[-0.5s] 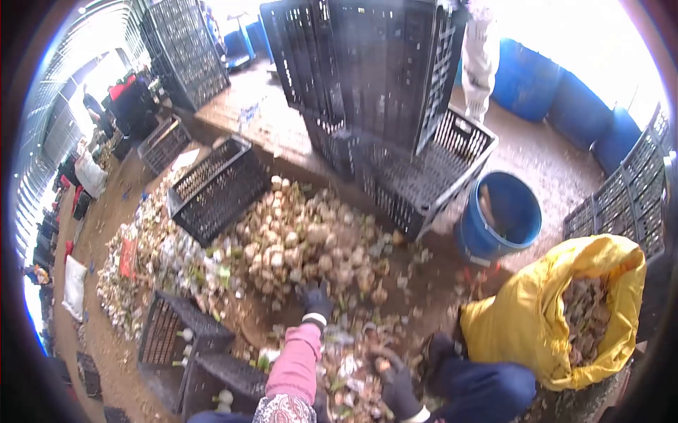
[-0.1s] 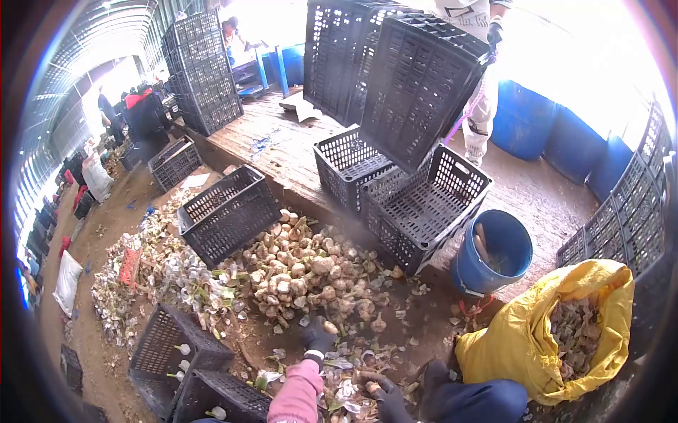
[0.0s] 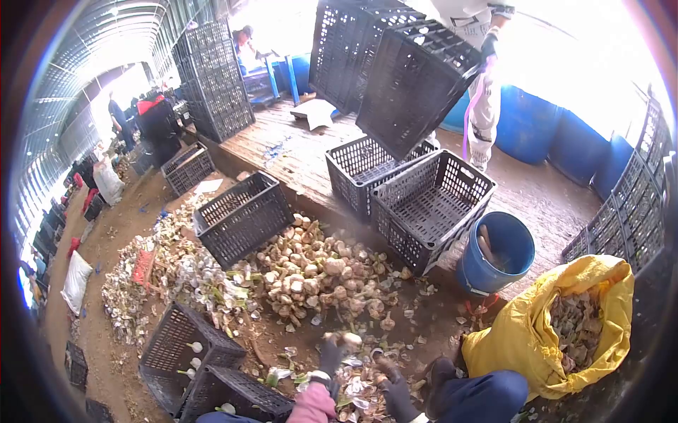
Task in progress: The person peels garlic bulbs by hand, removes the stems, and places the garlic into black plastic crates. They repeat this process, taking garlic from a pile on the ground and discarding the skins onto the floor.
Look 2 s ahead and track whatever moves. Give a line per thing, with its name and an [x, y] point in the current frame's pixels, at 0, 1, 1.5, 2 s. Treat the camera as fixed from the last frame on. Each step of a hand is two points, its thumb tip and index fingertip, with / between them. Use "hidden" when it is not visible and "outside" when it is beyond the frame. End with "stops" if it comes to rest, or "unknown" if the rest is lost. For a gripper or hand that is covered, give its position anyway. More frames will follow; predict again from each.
garlic bulb with stem: [351, 339] [350, 391] [359, 394] [360, 388]
left hand: [350, 347]/[347, 337] [357, 394]/[358, 385] [379, 404]/[355, 379] [369, 402]/[354, 377]
right hand: [379, 375]/[380, 364] [361, 406]/[359, 383] [369, 394]/[362, 382] [374, 384]/[367, 382]

